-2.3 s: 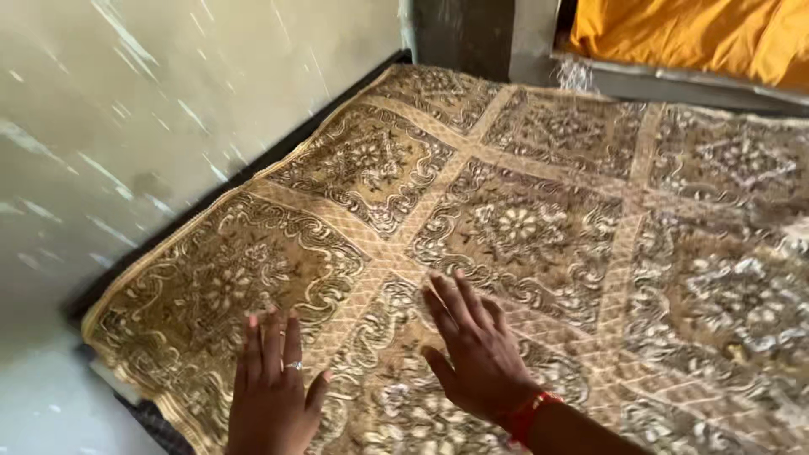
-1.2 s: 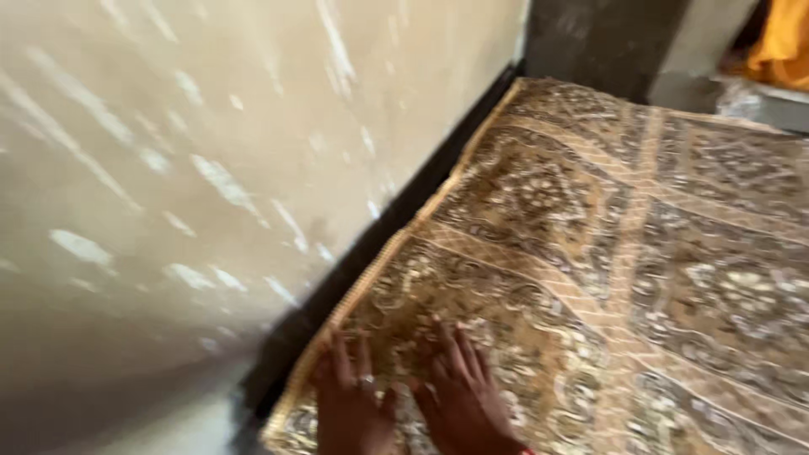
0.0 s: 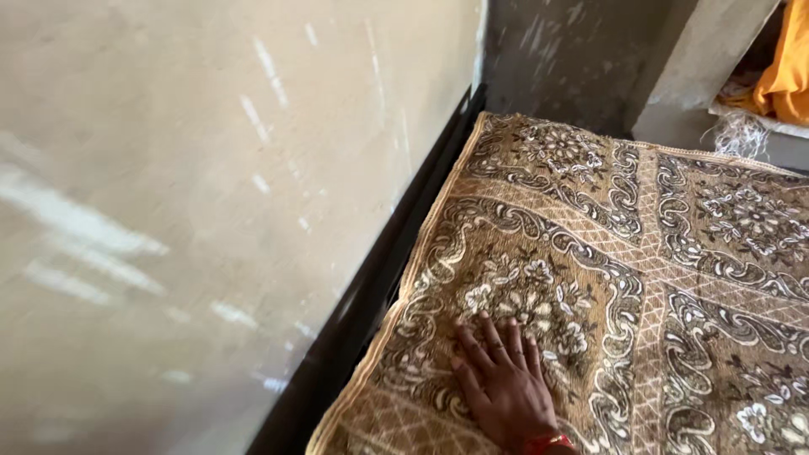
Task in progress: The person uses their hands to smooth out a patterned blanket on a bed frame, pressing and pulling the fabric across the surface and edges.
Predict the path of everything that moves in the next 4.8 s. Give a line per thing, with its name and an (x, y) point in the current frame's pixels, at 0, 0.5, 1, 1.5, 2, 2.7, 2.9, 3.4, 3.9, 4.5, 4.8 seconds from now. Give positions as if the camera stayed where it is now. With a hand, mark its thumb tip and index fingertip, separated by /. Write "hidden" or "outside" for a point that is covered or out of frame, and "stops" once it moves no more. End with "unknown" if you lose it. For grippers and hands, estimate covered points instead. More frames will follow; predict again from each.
brown floral patterned blanket: (607, 303) (605, 321) (576, 343) (623, 327) (621, 294) (617, 263) (613, 253) (607, 243) (606, 239) (602, 235) (594, 239)
left hand: (404, 430)/(350, 399) outside/(332, 447) (409, 452)/(352, 407) (534, 305)/(490, 263) (526, 254)/(503, 213) (529, 227)/(498, 203) (537, 218)/(506, 184) (516, 225)/(486, 191) (528, 218)/(500, 184) (509, 234)/(488, 193) (514, 235)/(494, 192)
right hand: (460, 360)/(463, 319) (464, 351)/(471, 311) (438, 396)/(453, 341) (537, 315)/(537, 267) (532, 329)/(545, 286) (531, 351)/(542, 318) (536, 353)/(546, 320) (536, 297)/(550, 270) (530, 211)/(527, 195) (508, 210)/(507, 181) (500, 188)/(506, 161)

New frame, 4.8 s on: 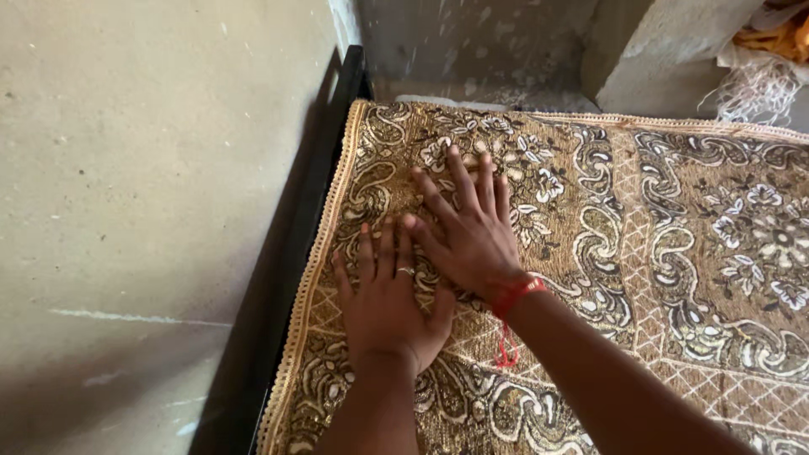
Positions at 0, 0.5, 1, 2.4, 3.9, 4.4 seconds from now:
brown floral patterned blanket: (556, 284) (517, 295) (499, 280) (496, 255) (541, 241) (547, 271)
right hand: (411, 218)/(418, 167) (383, 168)/(393, 133) (384, 171)/(386, 128) (356, 131)/(376, 122) (439, 191)/(433, 156) (428, 185)/(430, 145)

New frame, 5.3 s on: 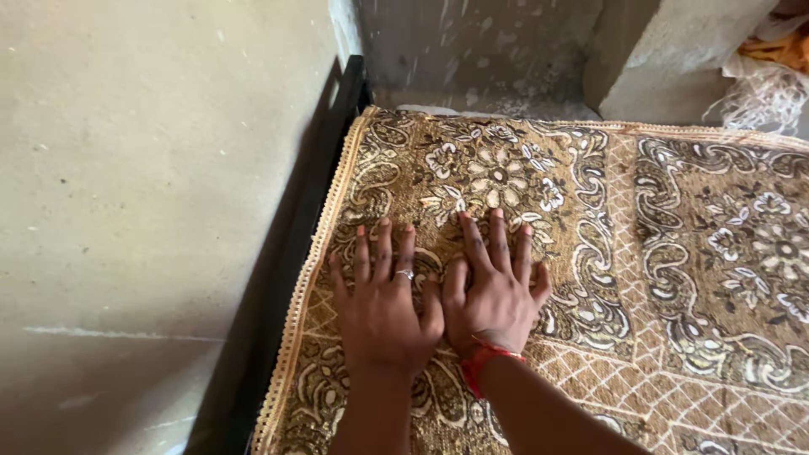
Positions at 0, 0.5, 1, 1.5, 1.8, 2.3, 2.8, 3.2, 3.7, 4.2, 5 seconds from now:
brown floral patterned blanket: (556, 291) (557, 288) (564, 289) (573, 282) (566, 293) (537, 288) (541, 285) (560, 279) (536, 279) (520, 269) (522, 258)
left hand: (428, 280)/(403, 223) (424, 271)/(404, 221) (419, 278)/(387, 240) (431, 274)/(386, 233) (430, 277)/(384, 237) (431, 275)/(386, 233) (429, 276)/(383, 236) stops
right hand: (461, 259)/(468, 211) (457, 257)/(467, 211) (456, 257)/(464, 214) (474, 272)/(476, 224) (495, 265)/(494, 222) (591, 284)/(594, 246) (422, 244)/(415, 203) (464, 208)/(471, 163) (606, 214)/(612, 182) (488, 167)/(488, 130) (596, 195)/(593, 162)

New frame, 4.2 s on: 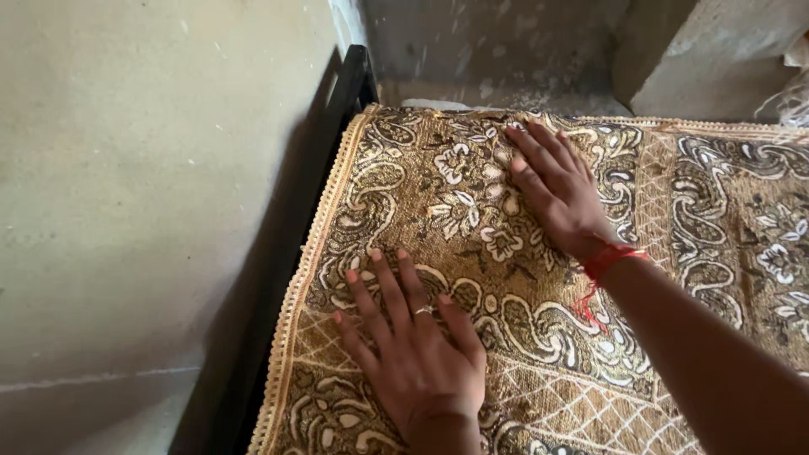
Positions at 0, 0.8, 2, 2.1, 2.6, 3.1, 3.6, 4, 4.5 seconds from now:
brown floral patterned blanket: (550, 284) (548, 267) (542, 279) (542, 277) (540, 271) (539, 263) (566, 275) (571, 275) (578, 279)
right hand: (514, 168)/(514, 126) (626, 197)/(623, 161) (680, 230)/(696, 197) (709, 235)/(722, 204) (576, 280)/(590, 233) (687, 302)/(689, 274) (584, 356)/(586, 297) (733, 351)/(732, 298) (600, 406)/(610, 341)

